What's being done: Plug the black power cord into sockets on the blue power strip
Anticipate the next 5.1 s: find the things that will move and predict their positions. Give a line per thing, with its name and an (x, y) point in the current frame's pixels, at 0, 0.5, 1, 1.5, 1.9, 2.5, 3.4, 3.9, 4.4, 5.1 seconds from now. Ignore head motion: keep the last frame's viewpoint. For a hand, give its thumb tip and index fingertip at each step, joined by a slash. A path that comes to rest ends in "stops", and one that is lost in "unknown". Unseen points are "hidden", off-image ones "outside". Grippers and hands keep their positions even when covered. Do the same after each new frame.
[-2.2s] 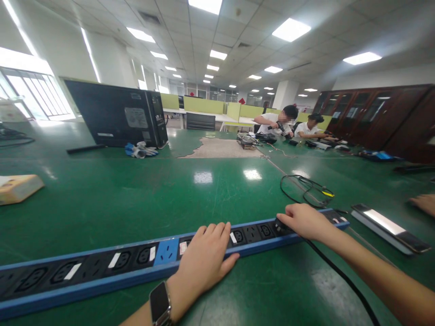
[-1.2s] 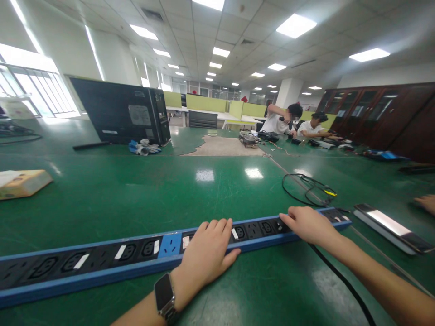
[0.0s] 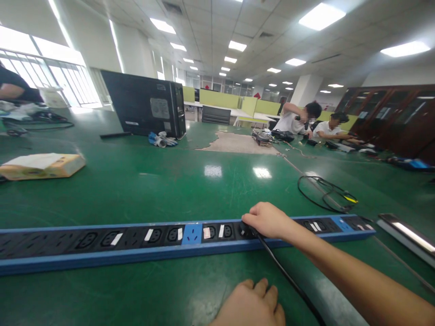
black power cord with plug: (275, 260) (260, 262) (257, 263) (259, 266) (213, 262) (190, 275) (190, 281) (191, 283) (181, 282) (112, 295)
left hand: (280, 318)/(276, 315) outside/(294, 289) (283, 282)/(282, 283) (255, 234)/(260, 249) (208, 205)/(211, 224) (196, 230)/(197, 262) (195, 235)/(196, 259) (195, 236)/(194, 261) (177, 235)/(181, 259) (141, 229)/(124, 262)
right hand: (245, 216)/(253, 229) (245, 216)/(249, 226) (239, 221)/(246, 229) (256, 220)/(253, 222) (256, 221)/(253, 222) (256, 221)/(253, 222) (248, 234)/(248, 218) (249, 233)/(250, 218) (250, 231)/(251, 217) (256, 225)/(254, 216)

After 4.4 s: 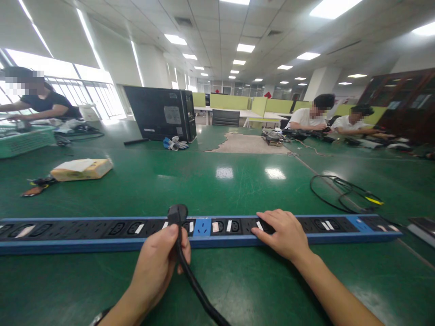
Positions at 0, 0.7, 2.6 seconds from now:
black power cord with plug: (186, 268) (131, 275) outside
left hand: (183, 227)/(187, 249) (155, 221)/(140, 248) (42, 225)/(15, 254)
right hand: (255, 229)/(257, 216) (262, 223)/(261, 215) (261, 223)/(261, 216)

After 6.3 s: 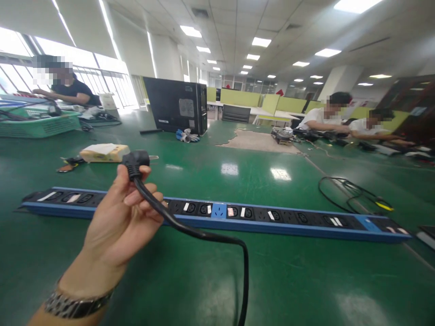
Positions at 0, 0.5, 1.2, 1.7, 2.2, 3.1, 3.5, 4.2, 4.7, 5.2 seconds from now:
black power cord with plug: (187, 230) (197, 278) (223, 271) (225, 265) (254, 284) (282, 256) (307, 245) (372, 253) (371, 274) (400, 277)
left hand: (127, 169)/(141, 168) (192, 201)/(196, 220) (224, 206)/(222, 227) (222, 207)/(220, 223) (273, 252)/(268, 262) (234, 211)/(233, 204) stops

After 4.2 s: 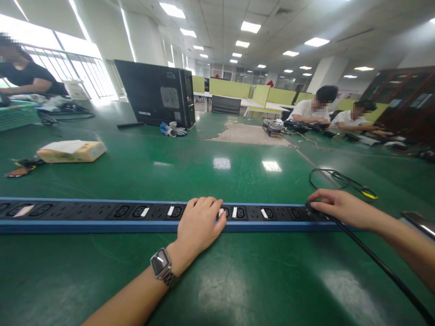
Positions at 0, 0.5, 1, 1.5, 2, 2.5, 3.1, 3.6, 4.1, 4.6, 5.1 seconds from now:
black power cord with plug: (364, 247) (362, 268) (388, 267) (411, 267) (411, 265) (412, 271) (425, 271) (434, 276) outside outside (429, 278)

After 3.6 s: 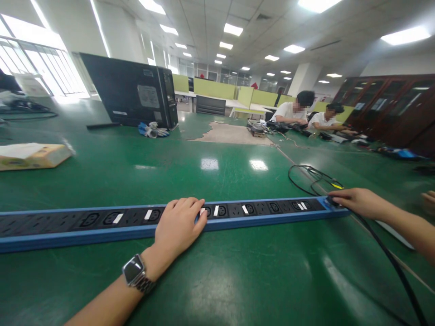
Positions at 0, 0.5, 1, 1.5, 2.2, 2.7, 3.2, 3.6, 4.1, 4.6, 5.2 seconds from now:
black power cord with plug: (384, 250) (385, 258) (385, 259) (379, 252) (376, 252) (371, 251) (367, 251) (348, 248) (333, 246) (328, 247) (325, 257)
right hand: (333, 199)/(327, 196) (328, 200)/(324, 197) (330, 199)/(327, 196) (322, 196)/(317, 197) (320, 196)/(318, 197) unknown

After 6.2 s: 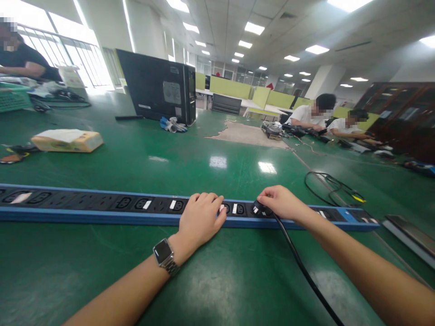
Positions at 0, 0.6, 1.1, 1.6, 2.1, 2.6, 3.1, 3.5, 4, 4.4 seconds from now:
black power cord with plug: (295, 254) (286, 253) (285, 256) (285, 260) (276, 264) (272, 252) (273, 254) (279, 248) (206, 257) (214, 259)
left hand: (225, 207)/(226, 200) (225, 207)/(225, 199) (225, 208)/(225, 200) (225, 208)/(225, 199) (225, 208)/(225, 200) (239, 223)/(239, 222) (268, 213)/(271, 227) (270, 197)/(275, 216) (209, 203)/(207, 228) (217, 208)/(216, 232)
right hand: (259, 199)/(259, 206) (255, 198)/(255, 204) (257, 198)/(257, 203) (259, 198)/(261, 204) (253, 204)/(256, 207) (275, 192)/(273, 203) (269, 197)/(272, 209) (272, 199)/(275, 211) (268, 198)/(272, 210) (269, 199)/(272, 211)

